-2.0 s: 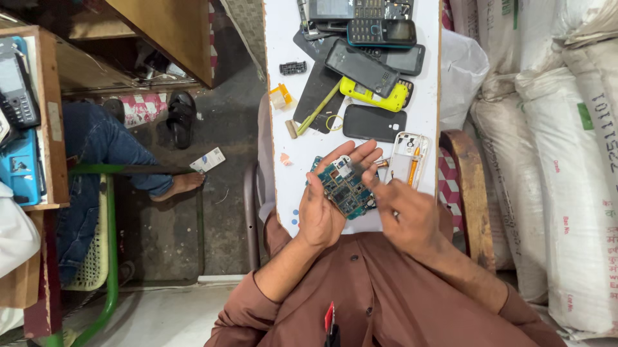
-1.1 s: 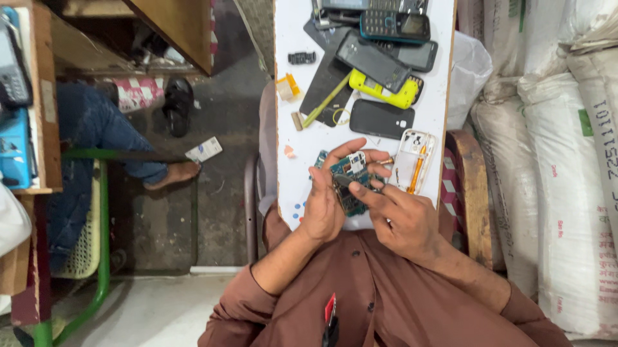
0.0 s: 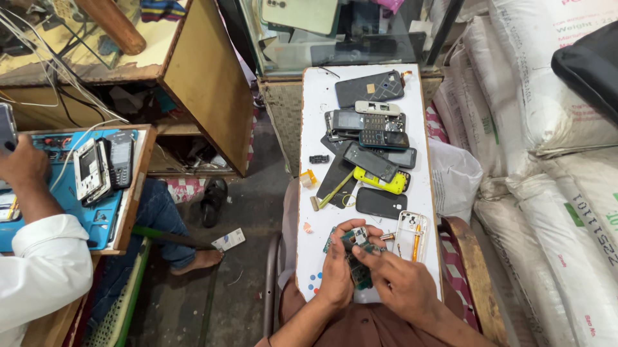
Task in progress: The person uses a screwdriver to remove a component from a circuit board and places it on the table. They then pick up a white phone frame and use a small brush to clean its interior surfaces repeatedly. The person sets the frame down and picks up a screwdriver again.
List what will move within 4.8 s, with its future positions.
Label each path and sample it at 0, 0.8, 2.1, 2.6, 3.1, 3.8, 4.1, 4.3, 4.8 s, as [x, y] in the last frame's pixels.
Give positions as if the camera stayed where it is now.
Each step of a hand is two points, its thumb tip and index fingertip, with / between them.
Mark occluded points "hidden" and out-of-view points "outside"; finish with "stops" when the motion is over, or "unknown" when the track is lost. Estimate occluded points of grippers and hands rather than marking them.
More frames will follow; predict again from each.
teal phone circuit board: [360, 256] [351, 255] [349, 246] [339, 236] [331, 231] [326, 231] [326, 232] [328, 233] [333, 235]
left hand: [331, 235]/[363, 224] [315, 233]/[353, 217] [313, 225]/[343, 208] [305, 225]/[336, 208] [294, 222]/[324, 202] [288, 222]/[315, 203] [287, 225]/[314, 205] [291, 225]/[317, 205] [297, 226]/[324, 207]
right hand: [375, 272]/[357, 248] [374, 267]/[358, 242] [372, 261]/[353, 243] [375, 260]/[352, 244] [382, 264]/[359, 245] stops

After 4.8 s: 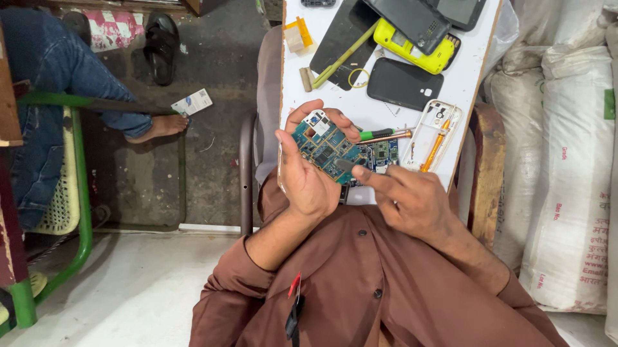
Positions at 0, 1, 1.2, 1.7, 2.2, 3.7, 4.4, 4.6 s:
teal phone circuit board: [328, 148] [352, 156] [349, 156] [363, 160] [370, 160] [370, 182] [362, 186] [362, 186]
small black brush: [369, 173] [364, 179] [374, 165] [390, 154] [393, 160] [400, 159] [396, 174] [388, 183]
left hand: [276, 133]/[318, 104] [300, 143]/[353, 117] [302, 142]/[354, 112] [321, 141]/[370, 110] [329, 135]/[379, 120] [352, 137]/[400, 139] [343, 136]/[397, 140] [347, 136]/[395, 141]
right hand: [385, 183]/[361, 162] [382, 184]/[359, 167] [383, 181]/[361, 162] [388, 172]/[370, 151] [395, 176]/[380, 153] [404, 176]/[379, 158] [400, 183]/[386, 168] [398, 194]/[377, 181]

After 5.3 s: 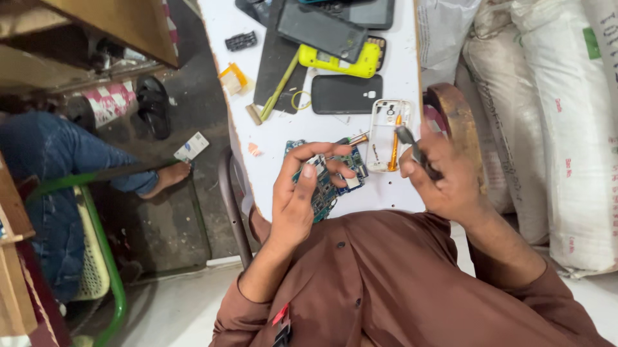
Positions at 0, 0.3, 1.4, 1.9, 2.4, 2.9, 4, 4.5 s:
teal phone circuit board: [321, 190] [351, 191] [350, 187] [282, 120] [296, 111] [300, 112] [294, 114] [294, 114]
small black brush: [417, 151] [391, 175] [412, 152] [435, 124] [421, 122] [417, 126] stops
orange screwdriver: [396, 141] [396, 141] [396, 141] [396, 141] [396, 141] [396, 141] [392, 131] [351, 109]
left hand: [309, 165]/[328, 148] [358, 186]/[364, 162] [347, 181]/[357, 182] [279, 113]/[275, 112] [292, 101]/[284, 93] [300, 102]/[290, 92] [395, 162]/[382, 156] [346, 139]/[339, 144]
right hand: [404, 169]/[409, 134] [376, 204]/[373, 182] [414, 160]/[404, 139] [419, 142]/[439, 111] [411, 138]/[426, 110] [408, 138]/[423, 107] [402, 129]/[413, 107] [404, 129]/[415, 110]

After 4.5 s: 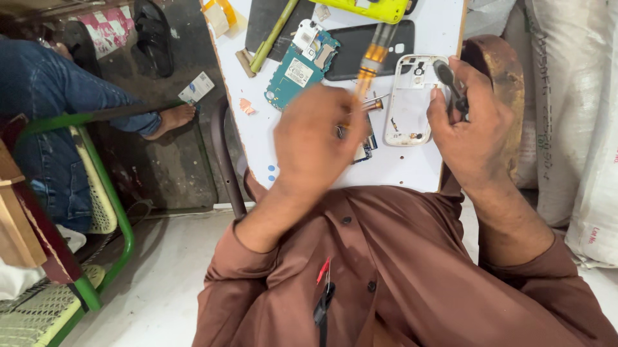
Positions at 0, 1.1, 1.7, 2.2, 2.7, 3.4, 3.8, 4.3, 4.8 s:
small black brush: [454, 91] [456, 83] [455, 84] [457, 84] [445, 91] [444, 96] [429, 151] [404, 159] [420, 130]
white phone frame: [415, 100] [416, 99] [413, 100] [413, 100] [413, 100] [425, 97] [399, 145] [288, 119] [301, 123]
orange screwdriver: [370, 66] [244, 85] [253, 79] [256, 80] [265, 73] stops
left hand: [362, 103]/[352, 109] [254, 109]/[247, 114] [262, 103]/[249, 99] [255, 110]/[248, 97] [237, 112]/[238, 108] [351, 138]/[350, 126] [392, 142]/[405, 112] [247, 119]/[297, 95] [250, 126]/[310, 92]
right hand: [435, 91]/[453, 66] [437, 90]/[453, 66] [437, 92]/[452, 69] [436, 92]/[454, 67] [435, 96]/[458, 59] [443, 102]/[454, 68] [416, 139]/[431, 110] [425, 156]/[421, 145] [421, 135]/[417, 102]

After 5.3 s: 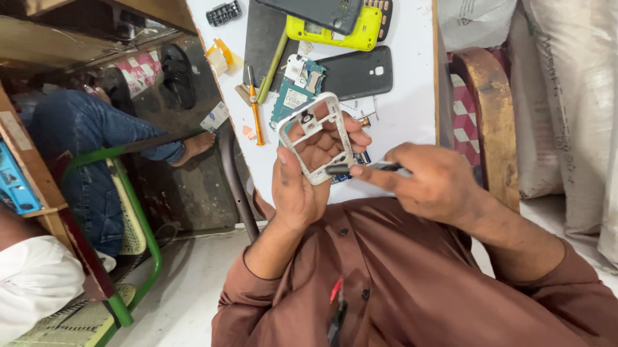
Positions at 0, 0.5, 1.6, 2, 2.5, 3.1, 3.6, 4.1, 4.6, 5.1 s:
small black brush: [369, 168] [396, 157] [396, 191] [427, 176] [407, 193] [423, 157] [410, 165] [394, 168] [391, 170] [410, 156]
white phone frame: [316, 138] [306, 142] [330, 189] [327, 192] [326, 185] [318, 171] [333, 148] [344, 133] [370, 143] [385, 143]
left hand: [275, 153]/[328, 109] [264, 174]/[319, 106] [273, 228]/[358, 155] [271, 240]/[347, 149] [276, 235]/[342, 145] [264, 209]/[325, 132] [271, 140]/[317, 95] [300, 147]/[306, 88] [314, 157]/[322, 115] [337, 148]/[367, 141]
right hand: [398, 171]/[359, 168] [401, 166]/[373, 158] [400, 197]/[390, 190] [421, 183]/[411, 180] [415, 191]/[395, 181] [424, 167]/[409, 152] [418, 172]/[404, 149] [407, 186]/[385, 147] [396, 182]/[375, 167] [420, 166]/[391, 158]

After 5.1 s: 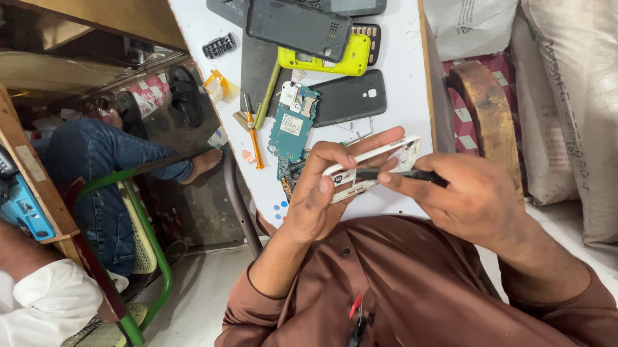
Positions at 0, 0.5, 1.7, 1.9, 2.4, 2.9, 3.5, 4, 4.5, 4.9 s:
small black brush: [402, 175] [416, 170] [390, 199] [420, 171] [394, 185] [430, 133] [406, 140] [424, 141] [398, 168] [398, 165]
white phone frame: [371, 169] [375, 174] [348, 182] [348, 178] [341, 178] [364, 146] [369, 140] [364, 150] [354, 169] [351, 176]
left hand: [322, 176]/[353, 166] [316, 194]/[367, 173] [310, 231]/[343, 195] [310, 229]/[342, 194] [303, 229]/[338, 193] [335, 176]/[360, 163] [331, 154]/[354, 119] [329, 167]/[365, 123] [338, 186]/[369, 131] [330, 195]/[365, 138]
right hand: [414, 184]/[382, 179] [422, 179]/[400, 171] [395, 206]/[388, 196] [399, 186]/[404, 182] [390, 192]/[395, 189] [420, 160]/[414, 157] [429, 147]/[431, 150] [440, 164]/[420, 152] [406, 172]/[380, 162] [413, 170]/[390, 162]

